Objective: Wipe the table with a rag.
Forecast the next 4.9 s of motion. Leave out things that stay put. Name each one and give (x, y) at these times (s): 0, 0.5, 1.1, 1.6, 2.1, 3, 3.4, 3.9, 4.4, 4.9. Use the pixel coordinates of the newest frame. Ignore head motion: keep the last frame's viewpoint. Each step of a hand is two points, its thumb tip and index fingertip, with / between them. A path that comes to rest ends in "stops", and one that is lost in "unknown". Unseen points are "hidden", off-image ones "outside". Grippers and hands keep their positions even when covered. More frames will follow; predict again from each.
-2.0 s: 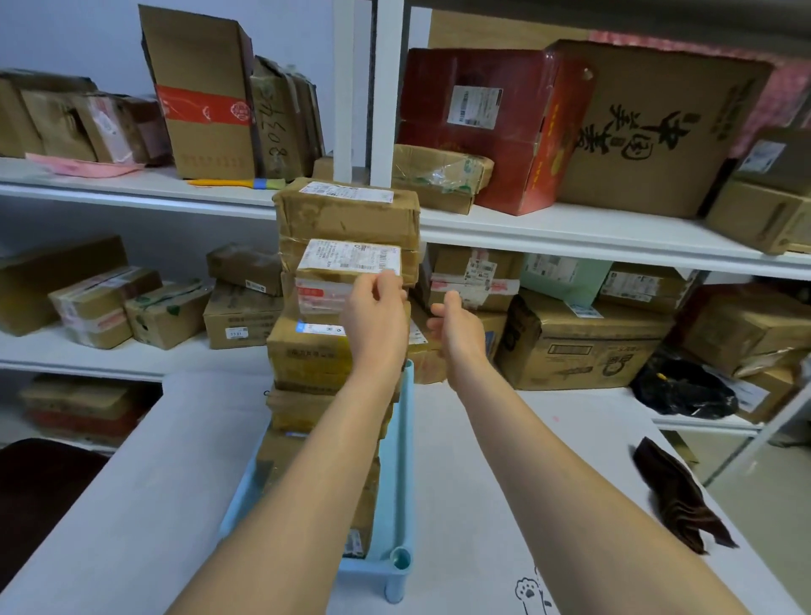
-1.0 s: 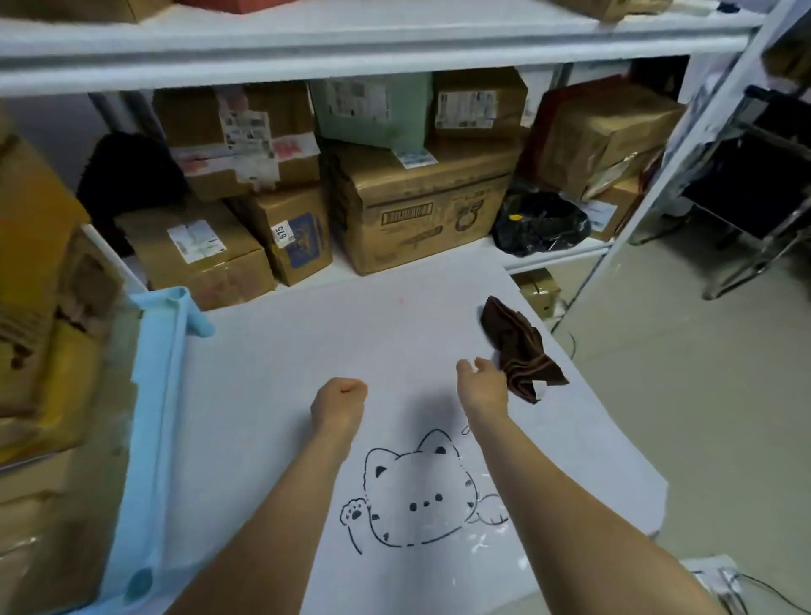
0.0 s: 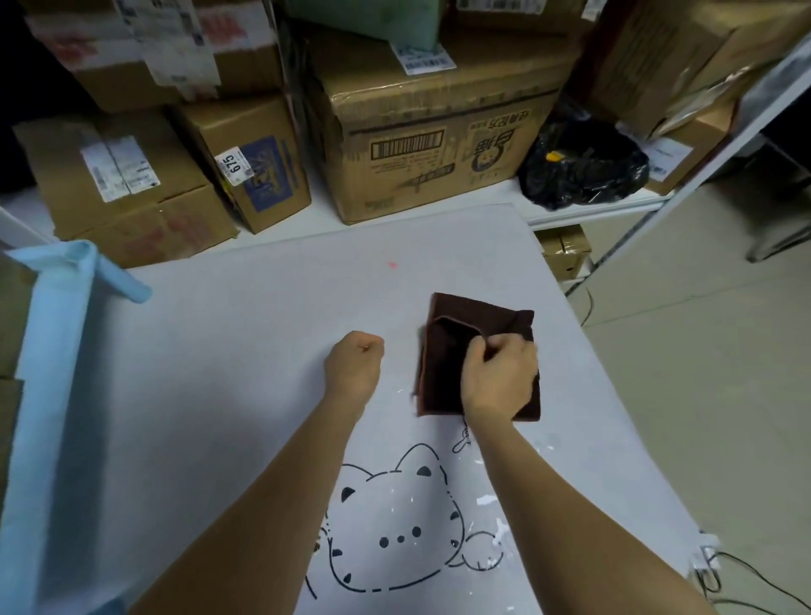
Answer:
dark brown rag: (478, 355) (473, 358) (431, 310) (396, 285) (400, 282) (272, 304) (325, 302) (446, 298) (487, 323) (461, 367)
left hand: (374, 347)/(382, 348) (371, 348)/(386, 341) (399, 380)/(366, 322) (396, 375)/(362, 315) (353, 371)/(342, 337) (276, 411)/(239, 380) (275, 415)/(243, 388) (349, 404)/(298, 367) (350, 407)/(302, 368) (326, 397)/(303, 365)
right hand: (483, 333)/(490, 342) (457, 332)/(471, 318) (402, 321)/(397, 287) (382, 295)/(361, 269) (388, 293)/(367, 265) (266, 317)/(233, 300) (312, 317)/(297, 288) (425, 306)/(427, 275) (455, 333)/(466, 300) (430, 382)/(440, 341)

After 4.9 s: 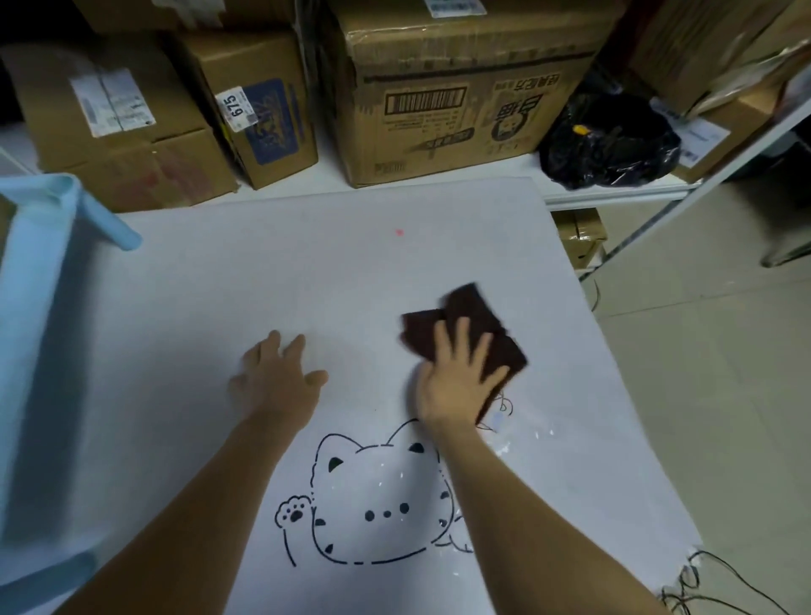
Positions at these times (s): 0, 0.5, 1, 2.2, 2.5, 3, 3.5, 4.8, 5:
dark brown rag: (464, 345) (341, 368) (278, 392) (389, 395) (444, 400) (486, 426) (438, 470) (260, 529) (200, 589)
left hand: (319, 365)/(296, 330) (214, 412)/(221, 382) (127, 445)/(130, 406) (278, 436)/(286, 408) (295, 446)/(285, 413) (298, 455)/(292, 425) (270, 476)/(286, 445) (326, 524)/(283, 467) (264, 559)/(206, 540)
right hand: (429, 358)/(443, 316) (325, 399)/(306, 358) (272, 413)/(239, 384) (386, 424)/(361, 383) (420, 428)/(409, 378) (466, 455)/(452, 405) (419, 512)/(410, 453) (469, 445)/(451, 413) (437, 447)/(426, 423)

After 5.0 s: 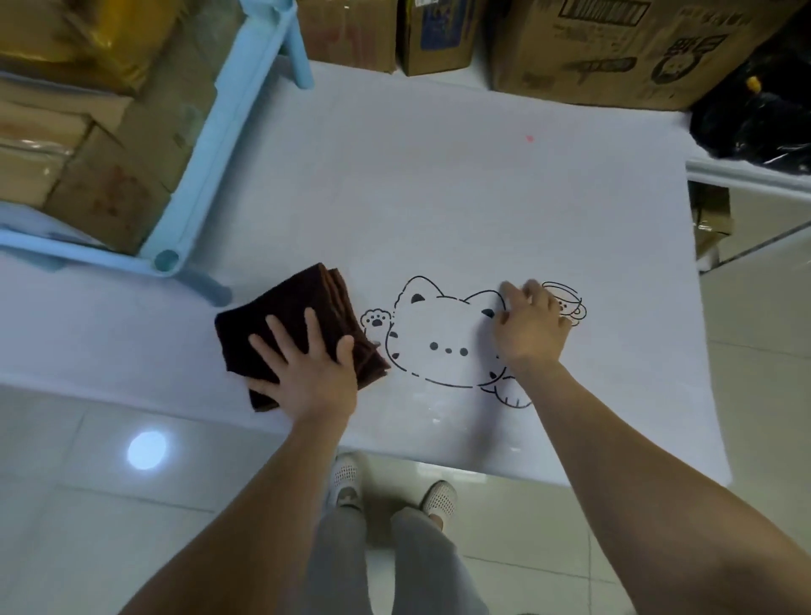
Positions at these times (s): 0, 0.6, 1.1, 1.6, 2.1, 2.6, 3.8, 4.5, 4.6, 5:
dark brown rag: (299, 337) (481, 393) (378, 330) (301, 220) (374, 180) (454, 163) (536, 229) (605, 333) (629, 403) (459, 347)
left hand: (350, 335)/(309, 311) (522, 416)/(507, 366) (411, 329)/(384, 294) (342, 212)/(315, 192) (418, 183)/(405, 155) (480, 177)/(485, 152) (554, 250)/(556, 221) (633, 386)/(656, 352) (648, 450)/(679, 425) (448, 379)/(487, 353)
right hand: (507, 316)/(502, 298) (539, 303)/(521, 286) (525, 298)/(518, 282) (476, 232)/(469, 213) (474, 210)/(475, 192) (517, 201)/(518, 191) (657, 259)/(665, 233) (673, 295)/(663, 287) (670, 302)/(661, 294) (603, 333)/(602, 316)

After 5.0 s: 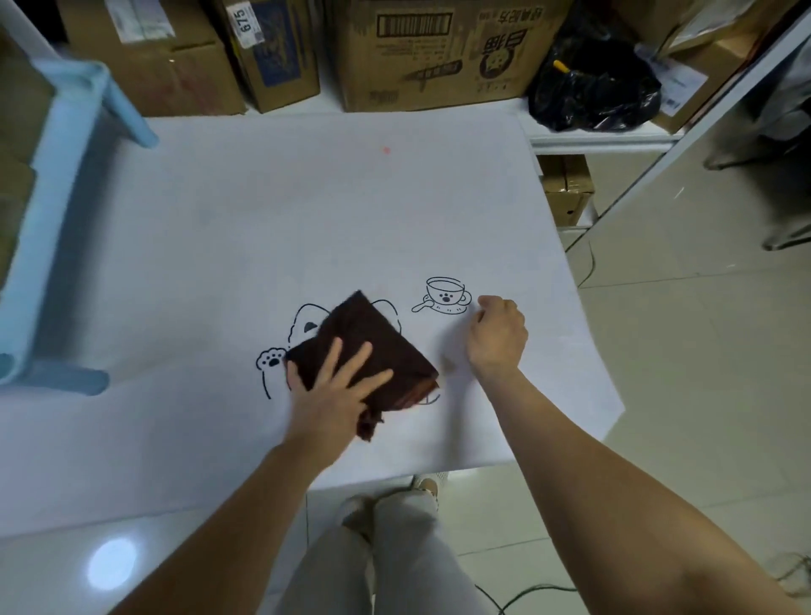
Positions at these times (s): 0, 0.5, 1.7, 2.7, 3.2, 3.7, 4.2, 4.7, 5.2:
dark brown rag: (360, 363) (395, 378) (247, 224) (369, 261) (359, 263) (316, 180) (313, 254) (303, 259) (303, 251)
left hand: (357, 397)/(388, 361) (400, 414)/(418, 372) (280, 222)/(263, 210) (366, 285)/(392, 269) (340, 287)/(324, 262) (288, 200)/(274, 185) (292, 274)/(283, 269) (308, 293)/(292, 260) (261, 251)/(236, 249)
right hand: (486, 313)/(485, 297) (460, 324)/(455, 301) (441, 227)/(434, 201) (421, 211)/(419, 206) (377, 239)/(377, 231) (357, 163)/(350, 150) (357, 251)/(353, 248) (344, 264)/(336, 244) (331, 219)/(349, 209)

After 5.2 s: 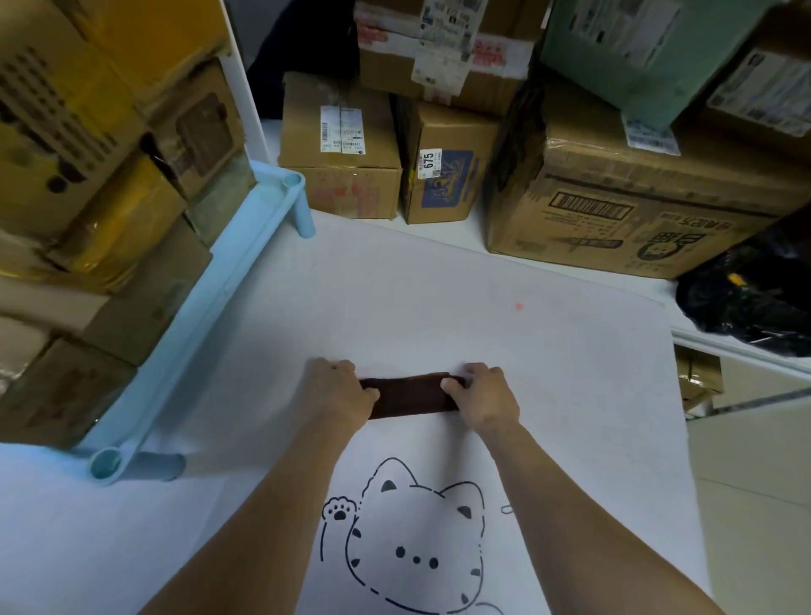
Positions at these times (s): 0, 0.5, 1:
dark brown rag: (408, 394) (378, 363) (258, 227)
left hand: (371, 384)/(346, 367) (345, 367)/(330, 364) (215, 264)/(220, 258)
right hand: (448, 374)/(467, 362) (424, 319)/(434, 332) (286, 183)/(305, 173)

